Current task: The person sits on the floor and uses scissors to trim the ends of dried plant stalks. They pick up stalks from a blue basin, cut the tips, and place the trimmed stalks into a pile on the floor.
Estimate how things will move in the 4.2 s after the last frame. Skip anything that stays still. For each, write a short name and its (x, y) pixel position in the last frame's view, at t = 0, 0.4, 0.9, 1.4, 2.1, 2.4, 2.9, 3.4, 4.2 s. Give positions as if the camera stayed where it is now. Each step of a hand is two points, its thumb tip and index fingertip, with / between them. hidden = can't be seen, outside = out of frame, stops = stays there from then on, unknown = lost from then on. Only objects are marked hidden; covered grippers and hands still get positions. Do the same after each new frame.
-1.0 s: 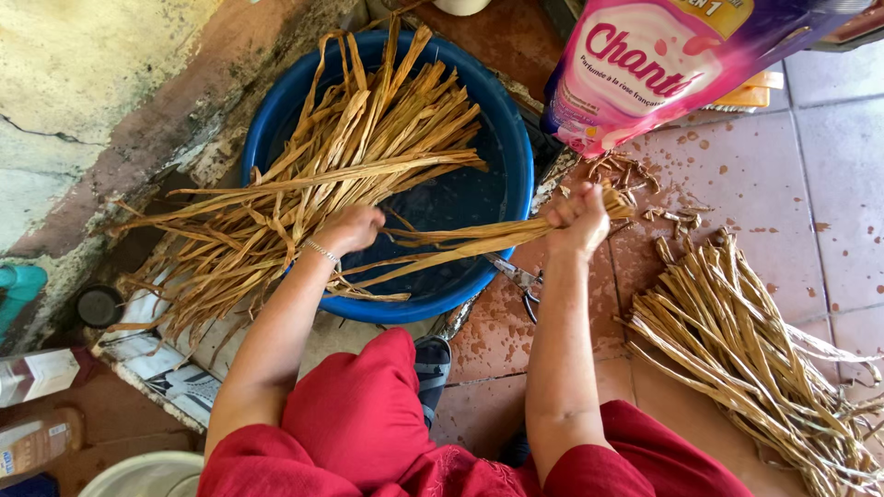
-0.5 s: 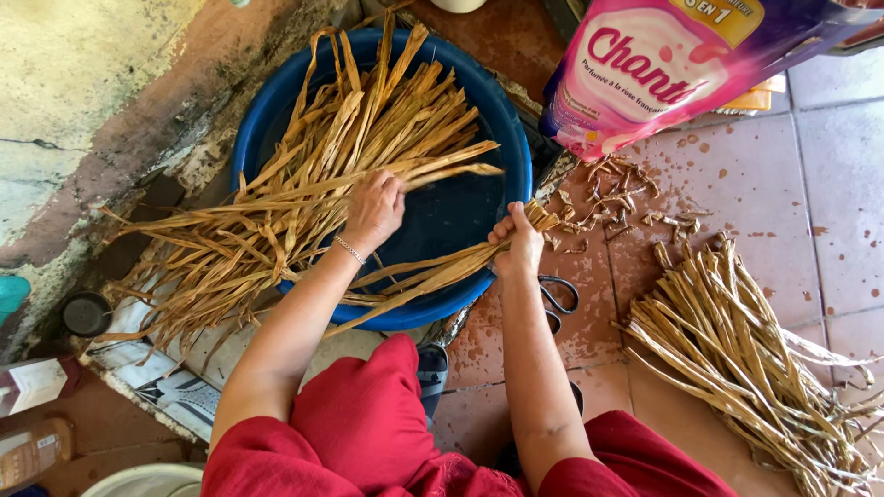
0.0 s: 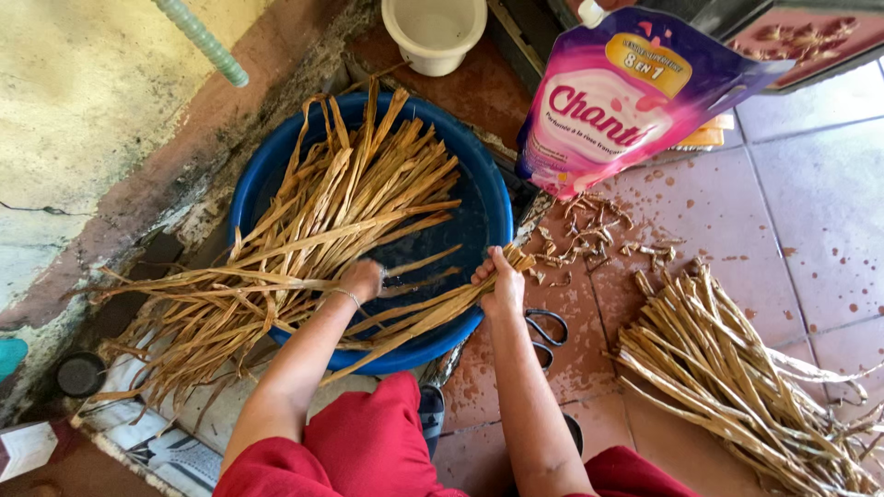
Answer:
bundle of dried stalks: (445, 304) (449, 289) (447, 291) (437, 295) (511, 264) (472, 297) (450, 308) (439, 302) (459, 280)
single dried stalk: (387, 273) (413, 253) (414, 270) hidden hidden hidden hidden hidden hidden
single dried stalk: (269, 279) (269, 279) (269, 279) (269, 279) (269, 279) (354, 264) (355, 271) (401, 277) hidden
left hand: (374, 278)/(375, 278) (425, 253)/(424, 251) (423, 270)/(428, 264) (453, 254)/(448, 254) (372, 289)/(367, 302) (354, 264)/(374, 262) (403, 280)/(404, 280) (435, 253)/(440, 260) (453, 275)/(442, 277)
right hand: (498, 247)/(491, 252) (498, 233)/(497, 229) (493, 238)/(492, 222) (459, 249)/(447, 237) (631, 225)/(622, 227) (539, 241)/(531, 251) (496, 251)/(494, 251) (482, 235)/(478, 231) (514, 233)/(503, 241)

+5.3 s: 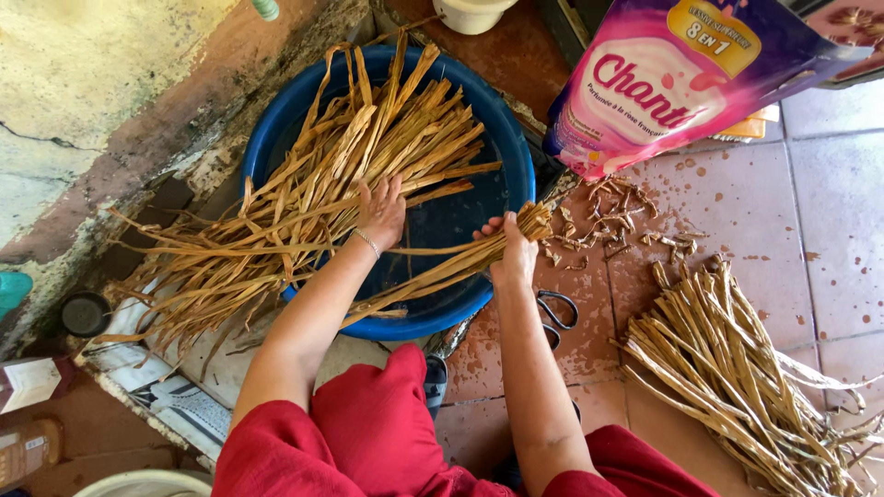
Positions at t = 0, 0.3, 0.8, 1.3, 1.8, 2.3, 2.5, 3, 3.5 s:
bundle of dried stalks: (463, 264) (463, 259) (452, 278) (458, 263) (445, 267) (475, 252) (515, 238) (565, 230) (580, 226)
single dried stalk: (401, 186) (405, 217) (406, 224) (403, 246) (379, 272) hidden hidden hidden hidden
left hand: (390, 211)/(402, 197) (407, 235)/(406, 230) (425, 231)/(416, 222) (408, 244)/(413, 248) (460, 219)/(461, 215) (472, 238)/(458, 240) (440, 244)/(436, 250) (385, 236)/(382, 234) (520, 271)/(532, 222)
right hand: (513, 215)/(505, 216) (511, 211)/(505, 214) (500, 220)/(499, 218) (514, 207)/(515, 192) (477, 217)/(471, 204) (529, 202)/(521, 202) (621, 196)/(612, 201) (710, 204)/(697, 204) (709, 176)/(689, 185)

